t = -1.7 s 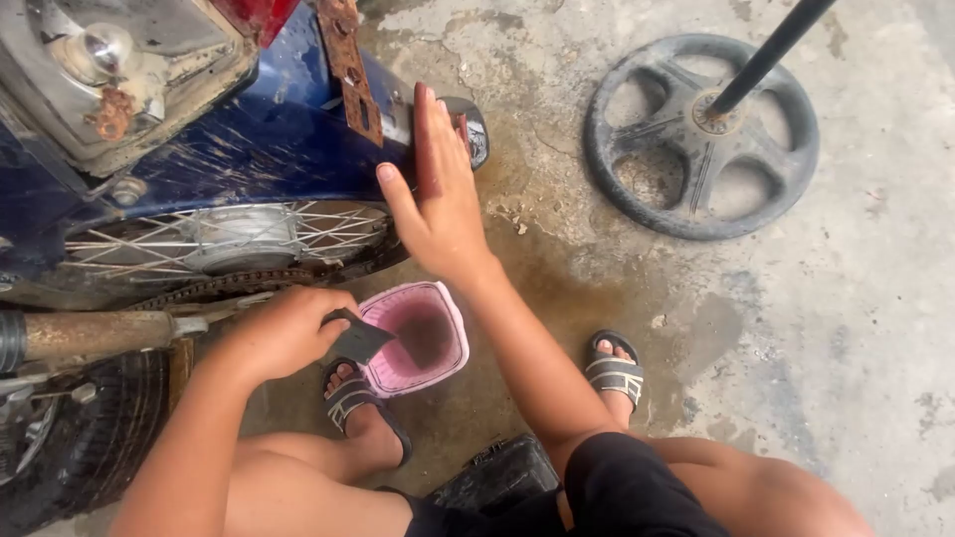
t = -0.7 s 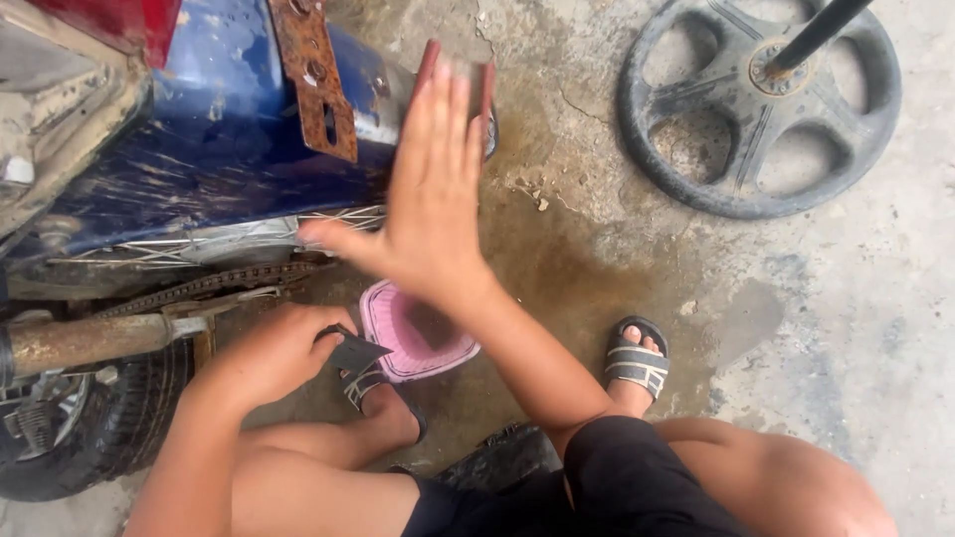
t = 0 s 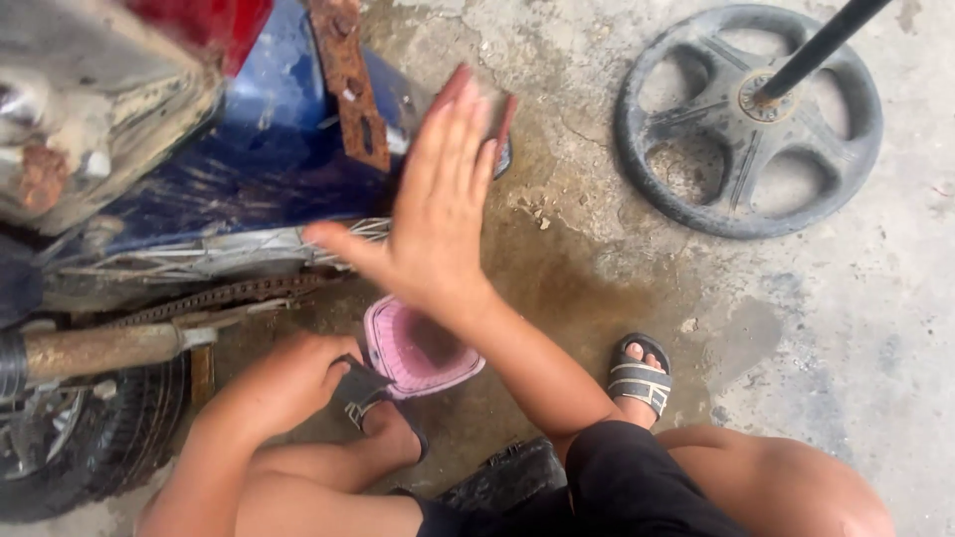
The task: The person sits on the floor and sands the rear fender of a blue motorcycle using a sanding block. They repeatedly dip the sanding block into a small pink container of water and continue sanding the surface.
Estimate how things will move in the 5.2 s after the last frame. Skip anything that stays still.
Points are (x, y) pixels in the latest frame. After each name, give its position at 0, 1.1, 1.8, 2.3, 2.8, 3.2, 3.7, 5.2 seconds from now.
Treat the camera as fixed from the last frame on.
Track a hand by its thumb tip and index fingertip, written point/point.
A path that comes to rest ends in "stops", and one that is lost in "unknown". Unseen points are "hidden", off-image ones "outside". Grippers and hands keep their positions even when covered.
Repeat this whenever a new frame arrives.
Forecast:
reddish-brown sanding block: (460, 127) (410, 179) (438, 150) (446, 145) (434, 158) (412, 181) (417, 157) (413, 182)
dark grey rectangular sheet: (363, 376) hidden (355, 324) (358, 331) (357, 334) (346, 331) (218, 298) (219, 313)
left hand: (339, 371)/(354, 380) (325, 321)/(319, 327) (330, 322)/(355, 309) (333, 330)/(357, 319) (333, 331)/(352, 334) (327, 330)/(331, 338) (181, 294)/(198, 277) (182, 314)/(193, 291)
right hand: (310, 239)/(444, 102) (275, 296)/(365, 167) (337, 220)/(436, 120) (345, 213)/(442, 117) (327, 233)/(423, 126) (292, 282)/(385, 161) (323, 221)/(413, 132) (293, 232)/(411, 137)

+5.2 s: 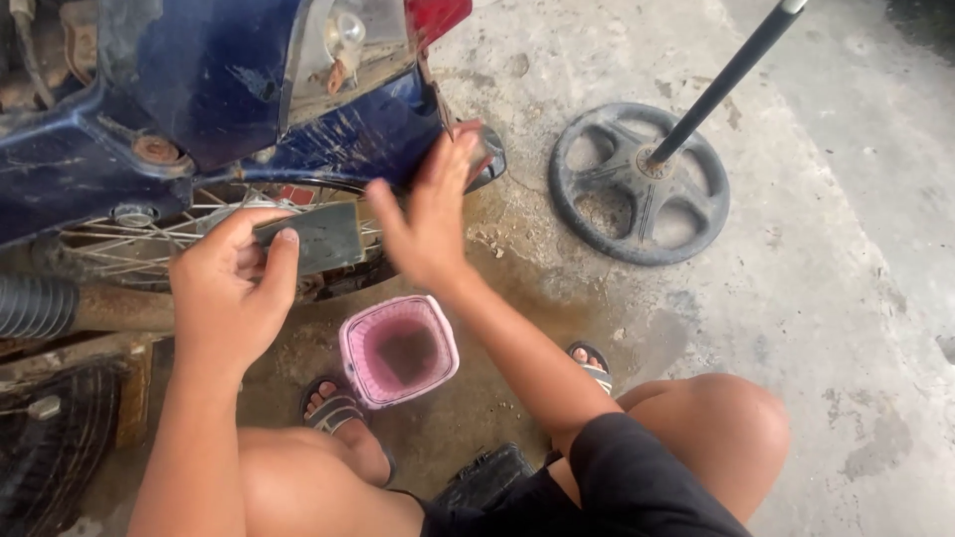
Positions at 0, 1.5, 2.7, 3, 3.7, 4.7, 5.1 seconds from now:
reddish-brown sanding block: (460, 155) (424, 176) (467, 142) (464, 149) (415, 182) (454, 168) (454, 161)
dark grey rectangular sheet: (310, 239) (304, 237) (294, 249) (270, 267) hidden (417, 130) (359, 159)
left hand: (286, 234)/(291, 219) (281, 228)/(276, 218) (270, 235)/(255, 224) (246, 256)/(235, 244) (389, 357)/(399, 355) (386, 131)/(407, 112) (316, 169)/(334, 160)
right hand: (375, 181)/(453, 130) (345, 235)/(410, 171) (406, 177)/(475, 123) (414, 185)/(469, 133) (344, 237)/(408, 172) (375, 206)/(456, 157) (385, 192)/(463, 143)

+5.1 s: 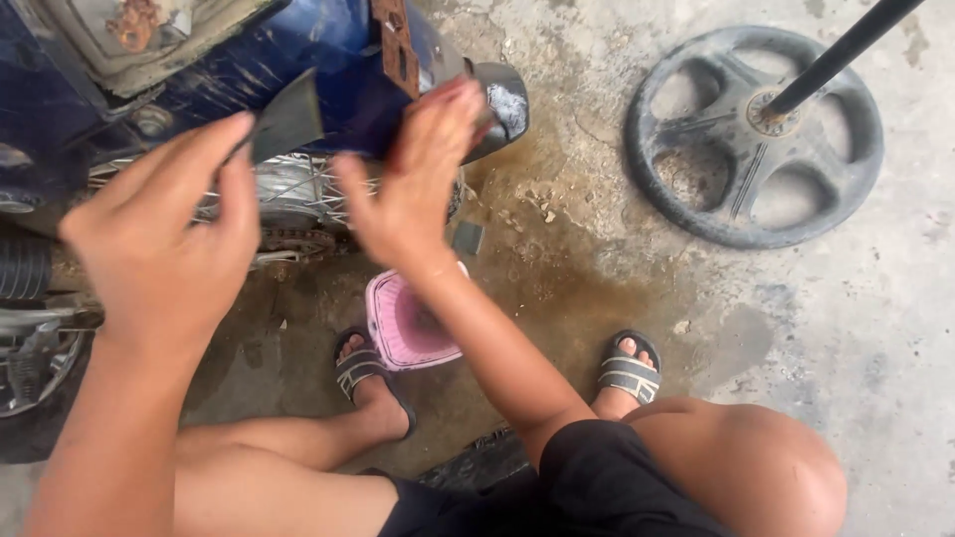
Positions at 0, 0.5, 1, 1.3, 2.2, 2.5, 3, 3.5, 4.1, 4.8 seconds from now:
reddish-brown sanding block: (439, 119) (395, 147) (462, 105) (445, 103) (412, 132) (398, 140) (437, 113) (349, 177) (702, 142) (661, 136)
dark grey rectangular sheet: (284, 122) (275, 162) (260, 162) (249, 157) (250, 141) (249, 142) (258, 141) (255, 144) (388, 218) hidden
left hand: (223, 136)/(244, 124) (230, 159)/(237, 152) (215, 161)/(215, 152) (203, 152)/(196, 141) (207, 139)/(201, 125) (210, 141)/(198, 125) (215, 139)/(209, 124) (213, 141)/(204, 127) (371, 221)/(381, 125) (399, 231)/(437, 153)
right hand: (341, 160)/(455, 94) (287, 207)/(379, 141) (385, 136)/(473, 78) (348, 150)/(444, 88) (313, 181)/(413, 116) (306, 199)/(390, 134) (349, 160)/(436, 101) (278, 238)/(325, 170) (693, 136)/(721, 102) (663, 133)/(667, 105)

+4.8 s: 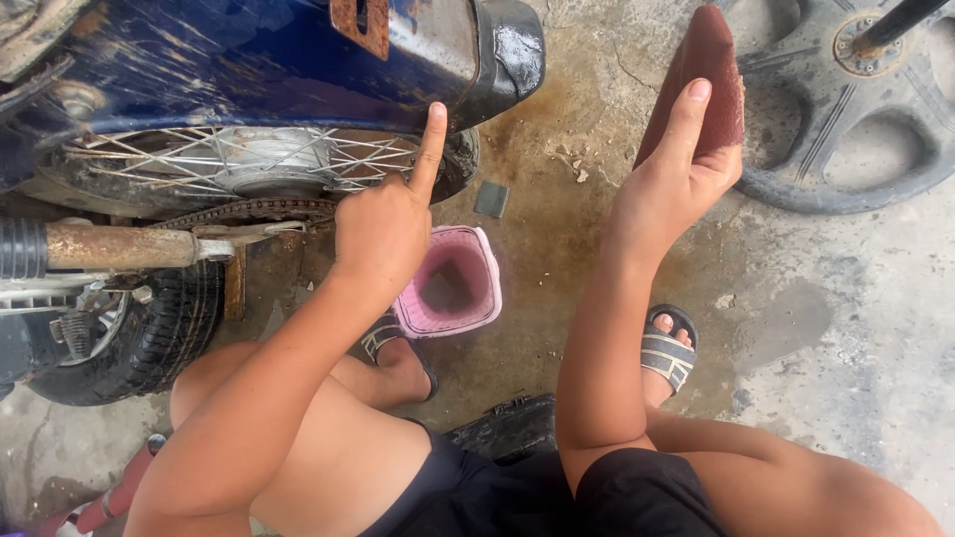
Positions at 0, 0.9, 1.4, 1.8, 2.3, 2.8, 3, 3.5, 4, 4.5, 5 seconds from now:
reddish-brown sanding block: (701, 92) (578, 94) (486, 97) (458, 90) (461, 51) (457, 68) (420, 117) (396, 121) (464, 59) (412, 115) (439, 96)
dark grey rectangular sheet: hidden (319, 174) (270, 201) (259, 216) (287, 237) (275, 249) (266, 258) (259, 260) (270, 254) (261, 216) (218, 236)
left hand: (401, 207)/(437, 118) (302, 189)/(276, 80) (257, 201)/(191, 91) (248, 217)/(161, 107) (270, 240)/(223, 126) (264, 249)/(186, 140) (258, 256)/(176, 145) (242, 250)/(155, 140) (238, 232)/(226, 138) (231, 199)/(224, 116) (194, 213)/(168, 116)
right hand: (704, 89)/(711, 52) (576, 106)/(580, 41) (473, 136)/(475, 74) (438, 137)/(454, 62) (424, 109)/(455, 34) (409, 109)/(448, 42) (367, 165)/(390, 109) (337, 174)/(364, 115) (397, 108)/(444, 36) (298, 185)/(383, 101) (305, 137)/(434, 61)

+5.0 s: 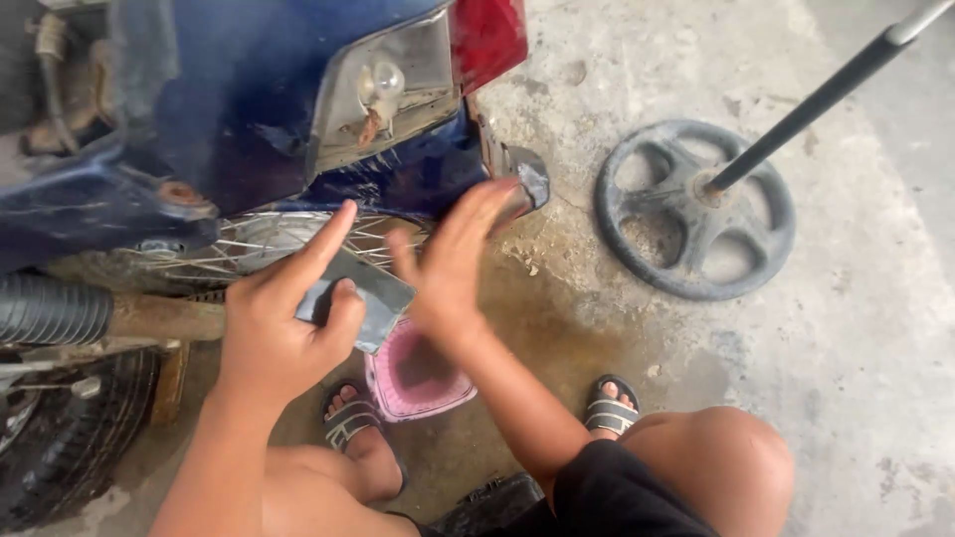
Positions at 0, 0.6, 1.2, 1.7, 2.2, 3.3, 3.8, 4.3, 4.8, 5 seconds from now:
reddish-brown sanding block: (495, 206) (486, 200) (474, 219) (483, 216) (506, 189) (496, 208) (520, 172) (471, 226) (520, 176) (475, 219)
dark grey rectangular sheet: (358, 298) (397, 313) (372, 264) (372, 270) (367, 275) (365, 264) (364, 270) (347, 278) stops
left hand: (334, 282)/(349, 211) (369, 305)/(383, 223) (350, 248)/(369, 193) (351, 259)/(372, 207) (346, 261)/(366, 211) (346, 253)/(359, 199) (344, 246)/(364, 197) (343, 247)/(364, 203) (344, 252)/(367, 211) (346, 254)/(368, 213)
right hand: (394, 230)/(487, 184) (403, 215)/(482, 179) (402, 259)/(467, 191) (407, 246)/(479, 185) (458, 226)/(485, 173) (423, 260)/(478, 186) (442, 196)/(511, 149) (404, 253)/(473, 190) (442, 198)/(512, 149) (406, 248)/(471, 193)

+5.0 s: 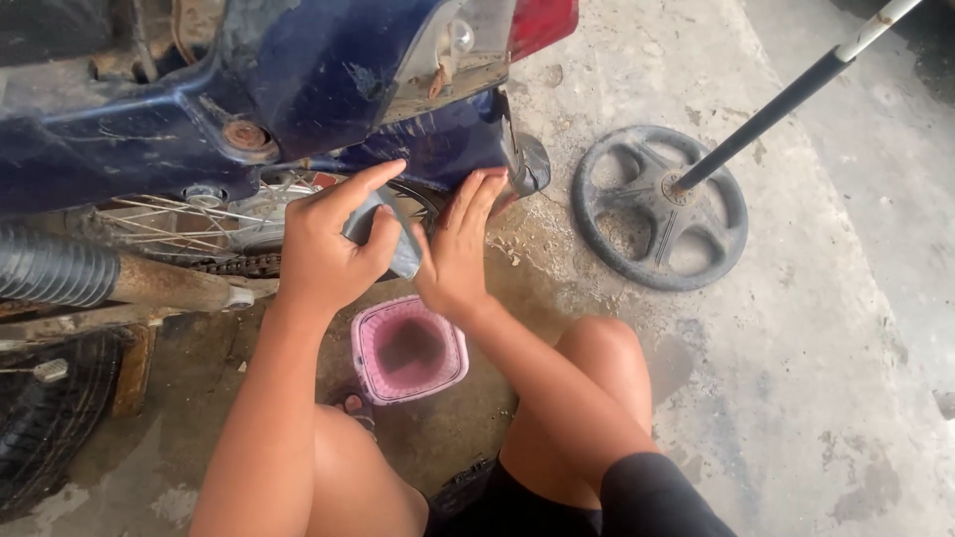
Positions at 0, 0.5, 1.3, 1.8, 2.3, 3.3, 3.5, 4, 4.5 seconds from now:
reddish-brown sanding block: (486, 191) (534, 160) (481, 208) (540, 173) (527, 180) (531, 163) (508, 183) (527, 172) (524, 166)
dark grey rectangular sheet: (385, 233) (391, 225) (411, 232) (407, 229) (402, 240) (404, 236) (402, 237) (377, 241) (389, 233)
left hand: (379, 208)/(405, 169) (378, 204)/(399, 166) (397, 208)/(417, 174) (393, 212)/(406, 175) (391, 221)/(399, 184) (391, 217)/(402, 181) (389, 219)/(399, 183) (363, 220)/(373, 181) (376, 213)/(392, 177)
right hand: (418, 216)/(485, 165) (461, 172)/(528, 136) (405, 245)/(477, 183) (473, 178)/(533, 145) (456, 192)/(508, 155) (446, 174)/(529, 134) (417, 210)/(502, 161) (425, 189)/(507, 144) (422, 188)/(505, 140)

